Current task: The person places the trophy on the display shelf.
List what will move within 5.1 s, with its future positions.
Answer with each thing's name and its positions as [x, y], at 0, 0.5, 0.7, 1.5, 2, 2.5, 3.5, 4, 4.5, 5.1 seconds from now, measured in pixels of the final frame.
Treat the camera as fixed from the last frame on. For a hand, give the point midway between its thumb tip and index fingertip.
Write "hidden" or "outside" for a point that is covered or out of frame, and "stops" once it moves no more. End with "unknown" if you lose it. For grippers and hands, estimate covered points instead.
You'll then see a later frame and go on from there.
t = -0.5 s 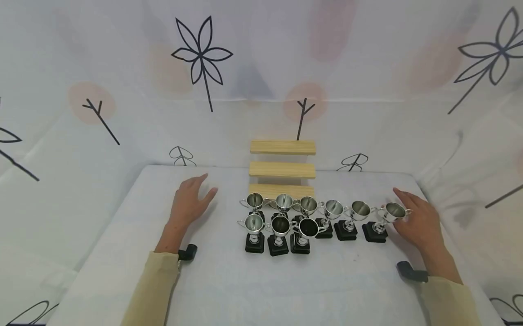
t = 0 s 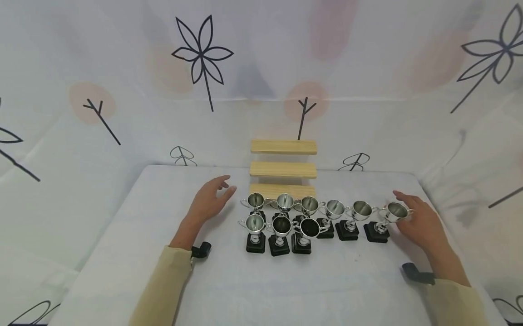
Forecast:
small silver trophy with black base: [386, 222] [386, 222] [386, 222] [386, 222] [386, 222] [386, 221] [395, 207] [388, 188] [366, 163] [336, 140]
left hand: [239, 183] [258, 186] [258, 188] stops
right hand: [407, 206] [405, 209] [403, 214] [397, 222] [394, 221] [394, 221] [401, 208] [394, 190] [375, 164] [344, 142]

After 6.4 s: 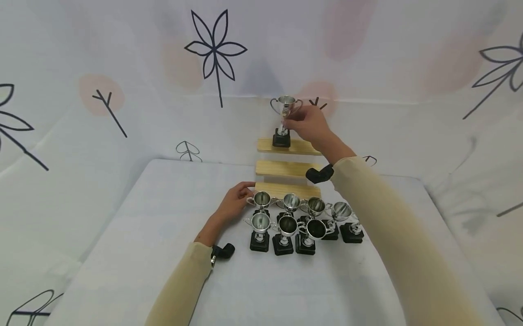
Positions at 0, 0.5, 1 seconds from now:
small silver trophy with black base: [284, 121] [274, 125] [270, 125]
right hand: [292, 121] [283, 124] [278, 124]

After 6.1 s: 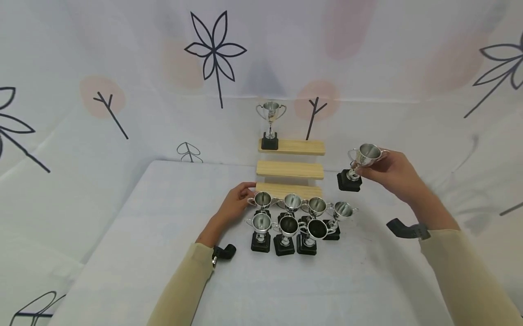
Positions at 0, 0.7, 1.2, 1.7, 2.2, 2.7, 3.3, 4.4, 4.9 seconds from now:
small silver trophy with black base: [358, 167] [326, 134] [306, 125] [295, 127] stops
right hand: [364, 167] [333, 135] [313, 124] [304, 125] [300, 125] [301, 125] [323, 125] [364, 195] [347, 215]

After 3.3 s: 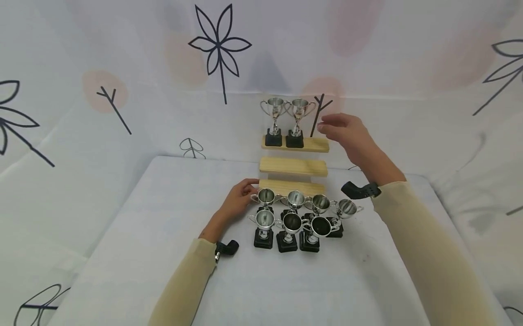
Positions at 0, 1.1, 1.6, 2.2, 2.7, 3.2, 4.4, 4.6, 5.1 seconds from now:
small silver trophy with black base: [340, 218] [340, 218] [340, 218] [341, 217] [344, 215] [350, 199] [338, 143] [335, 135] [325, 125]
right hand: [328, 122] [369, 193] [351, 213] [347, 216] [350, 214] [357, 201] [344, 142] [341, 134] [332, 124]

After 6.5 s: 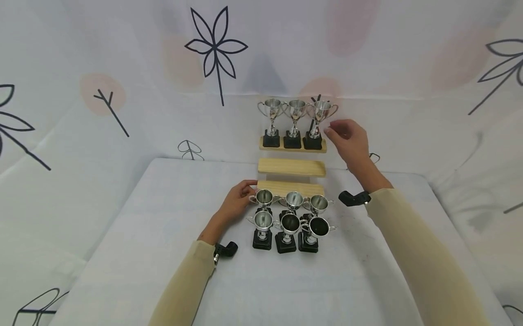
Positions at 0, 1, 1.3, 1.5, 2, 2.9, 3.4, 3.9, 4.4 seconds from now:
small silver trophy with black base: [317, 209] [317, 209] [317, 209] [317, 209] [317, 209] [317, 209] [321, 205] [324, 197] [319, 175]
right hand: [336, 126] [348, 183] [340, 198] [333, 206] [325, 212] [322, 211] [328, 206] [332, 197] [326, 174]

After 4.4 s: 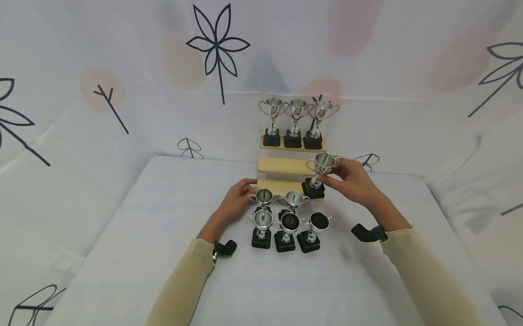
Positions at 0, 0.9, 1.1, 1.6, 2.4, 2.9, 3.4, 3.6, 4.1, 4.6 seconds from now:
small silver trophy with black base: [319, 175] [282, 146] [278, 147] [271, 148] stops
right hand: [326, 173] [292, 146] [286, 147] [280, 149] [283, 148] [302, 145] [339, 166] [345, 185] [337, 217] [325, 228]

